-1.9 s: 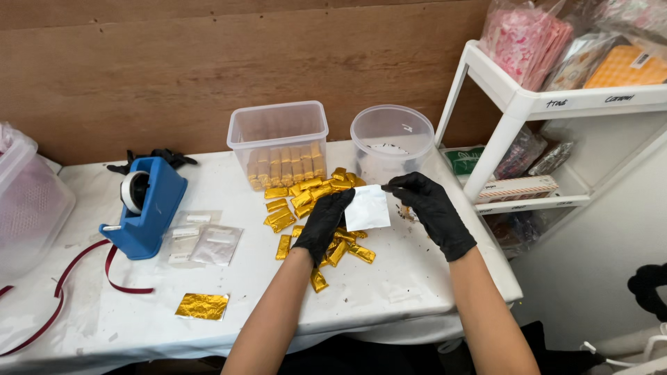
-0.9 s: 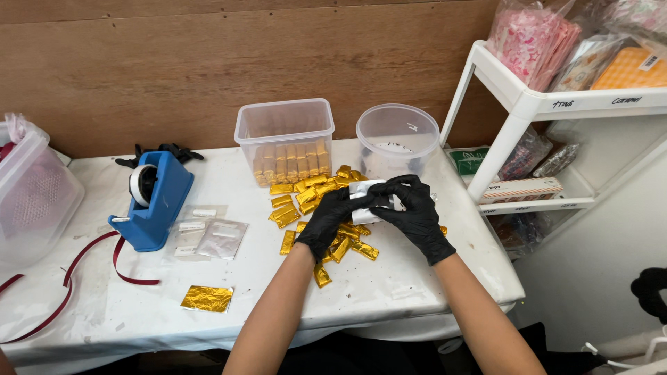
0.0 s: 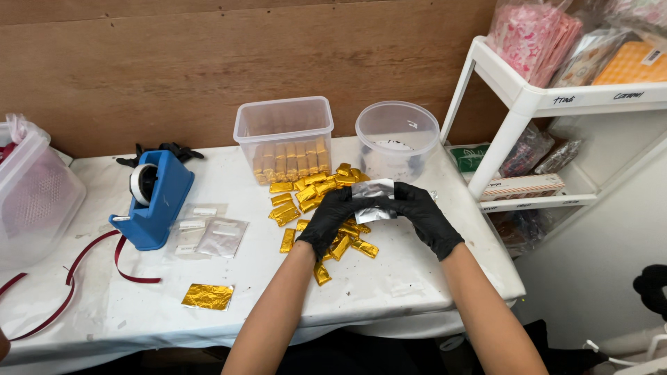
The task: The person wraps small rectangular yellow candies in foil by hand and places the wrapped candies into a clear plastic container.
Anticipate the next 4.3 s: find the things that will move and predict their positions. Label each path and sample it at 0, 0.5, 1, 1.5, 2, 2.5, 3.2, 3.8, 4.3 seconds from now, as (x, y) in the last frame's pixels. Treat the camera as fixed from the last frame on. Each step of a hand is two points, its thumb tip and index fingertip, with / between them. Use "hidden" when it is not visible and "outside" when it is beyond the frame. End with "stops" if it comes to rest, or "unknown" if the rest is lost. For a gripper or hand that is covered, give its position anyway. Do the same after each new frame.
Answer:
gold foil candy wrapper: (373, 200) (370, 201) (373, 200) (370, 204) (367, 205) (365, 195) (368, 188) (380, 179) (384, 179)
left hand: (395, 199)/(385, 192) (382, 203)/(371, 192) (372, 197)/(363, 191) (370, 199)/(365, 192) (366, 198)/(360, 191) (359, 189)/(352, 184) (365, 192)/(362, 183) (377, 199)/(372, 181) (349, 174)/(348, 166)
right hand: (374, 199)/(375, 184) (376, 200)/(379, 190) (377, 199)/(381, 186) (380, 201)/(381, 194) (381, 201)/(378, 189) (373, 219)/(377, 179) (376, 199)/(381, 187) (390, 188)/(398, 179) (394, 189)/(401, 179)

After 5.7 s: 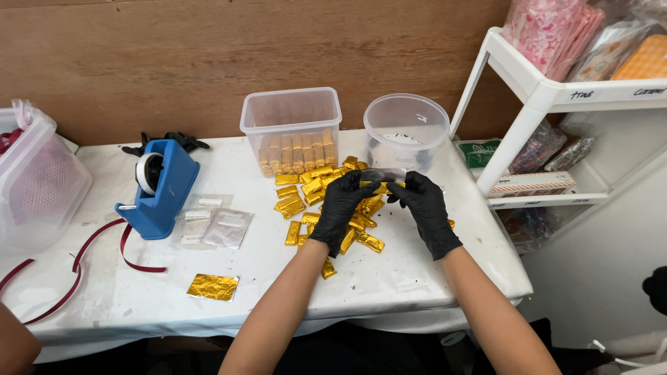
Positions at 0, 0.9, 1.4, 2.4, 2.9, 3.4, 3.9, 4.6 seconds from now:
left hand: (382, 184)/(375, 170) (374, 189)/(371, 182) (373, 190)/(371, 181) (369, 189)/(375, 178) (380, 184)/(376, 179) (379, 183)/(371, 177) (384, 183)/(376, 181) (393, 189)/(383, 185)
right hand: (387, 184)/(398, 179) (389, 186)/(395, 175) (389, 187)/(391, 180) (384, 198)/(391, 182) (377, 200)/(382, 189) (388, 180)/(388, 185) (408, 175)/(401, 192) (393, 180)/(390, 194)

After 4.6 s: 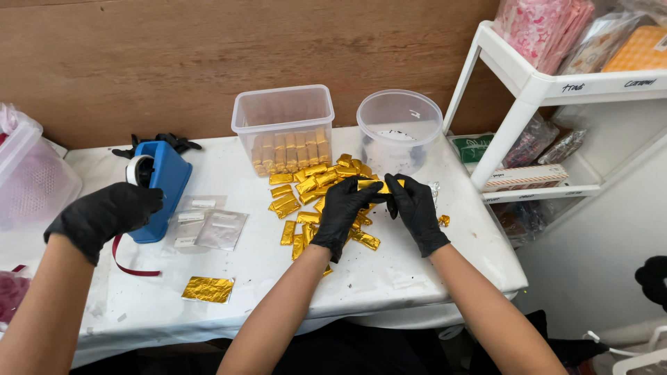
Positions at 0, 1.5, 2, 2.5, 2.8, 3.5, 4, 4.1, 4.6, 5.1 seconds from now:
left hand: (388, 184)/(378, 181) (370, 176)/(368, 198) (369, 175)/(371, 195) (382, 180)/(379, 185) (378, 175)/(377, 179) stops
right hand: (387, 176)/(385, 190) (393, 176)/(394, 194) (393, 176)/(394, 198) (401, 175)/(395, 187) (421, 165)/(413, 180) (396, 177)/(401, 175) (395, 180)/(403, 177) (400, 175)/(403, 178) (401, 177)/(400, 176) (405, 172)/(402, 177)

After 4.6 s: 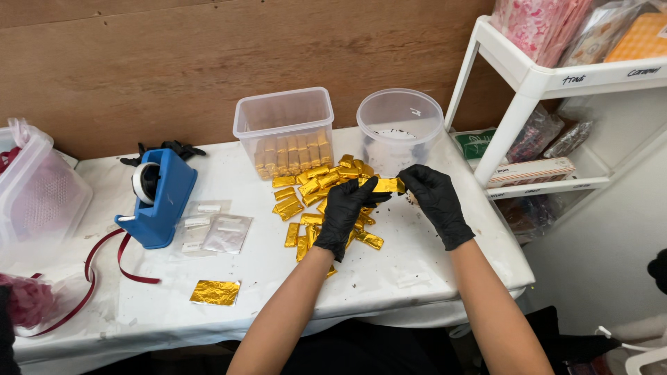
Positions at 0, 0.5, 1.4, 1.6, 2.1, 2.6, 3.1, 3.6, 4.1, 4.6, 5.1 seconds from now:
right hand: (403, 178)/(402, 177) (407, 173)/(404, 178) (410, 167)/(405, 167) (394, 180)/(394, 192) (399, 177)/(397, 182) (414, 166)/(405, 172) (399, 176)/(402, 185) (394, 179)/(398, 195) (394, 183)/(404, 192) (382, 196)/(386, 190) (396, 176)/(395, 194)

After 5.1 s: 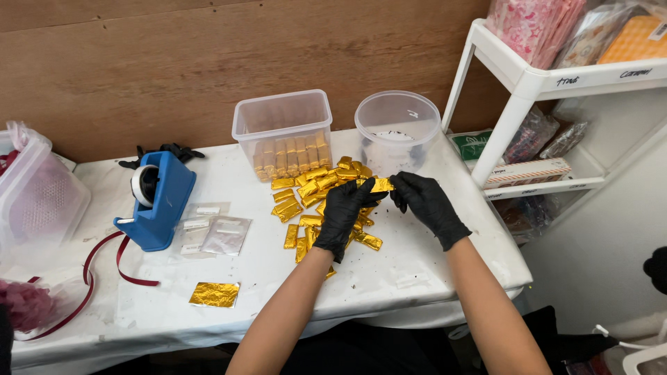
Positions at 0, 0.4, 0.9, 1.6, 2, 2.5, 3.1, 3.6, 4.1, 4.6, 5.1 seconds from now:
left hand: (378, 179)/(376, 185) (380, 181)/(377, 183) (374, 174)/(369, 174) (373, 180)/(368, 171) (370, 178)/(367, 181) (370, 176)/(366, 187) (371, 176)/(366, 177) (385, 201)/(387, 185) (378, 196)/(369, 156) (378, 171)/(385, 170) (380, 171)/(378, 164)
right hand: (393, 177)/(392, 195) (389, 184)/(393, 194) (384, 183)/(380, 182) (391, 180)/(386, 182) (386, 184)/(383, 185) (381, 188)/(380, 185) (386, 183)/(384, 184) (395, 183)/(391, 186) (390, 187)/(386, 189) (383, 185)/(380, 182) (377, 191)/(374, 185)

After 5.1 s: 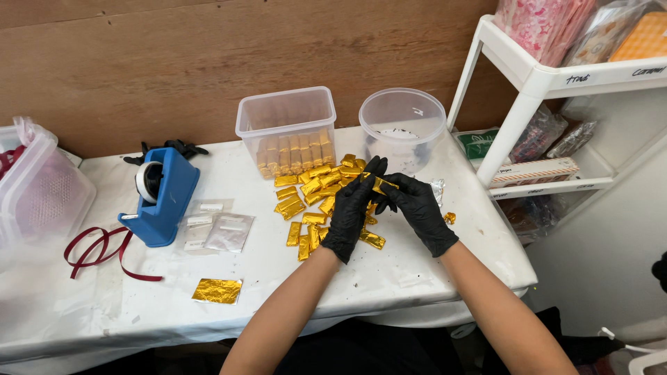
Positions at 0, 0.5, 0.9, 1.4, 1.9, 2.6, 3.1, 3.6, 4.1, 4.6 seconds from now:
gold foil candy wrapper: (380, 184) (376, 184) (380, 182) (380, 181) (379, 181) (379, 177) (376, 180) (347, 193) (309, 191) hidden
left hand: (383, 165)/(381, 159) (377, 168)/(370, 160) (380, 172)/(370, 155) (404, 197)/(397, 160) (369, 172)/(365, 158) (384, 185)/(369, 160) (378, 183)/(358, 154) (262, 176)/(260, 164) (217, 224)/(205, 214) (226, 246)/(209, 232)
right hand: (380, 186)/(378, 180) (382, 184)/(375, 177) (389, 181)/(383, 175) (394, 176)/(388, 167) (389, 185)/(382, 169) (387, 185)/(391, 168) (384, 188)/(391, 171) (353, 189)/(352, 182) (302, 197)/(302, 183) (235, 217)/(234, 209)

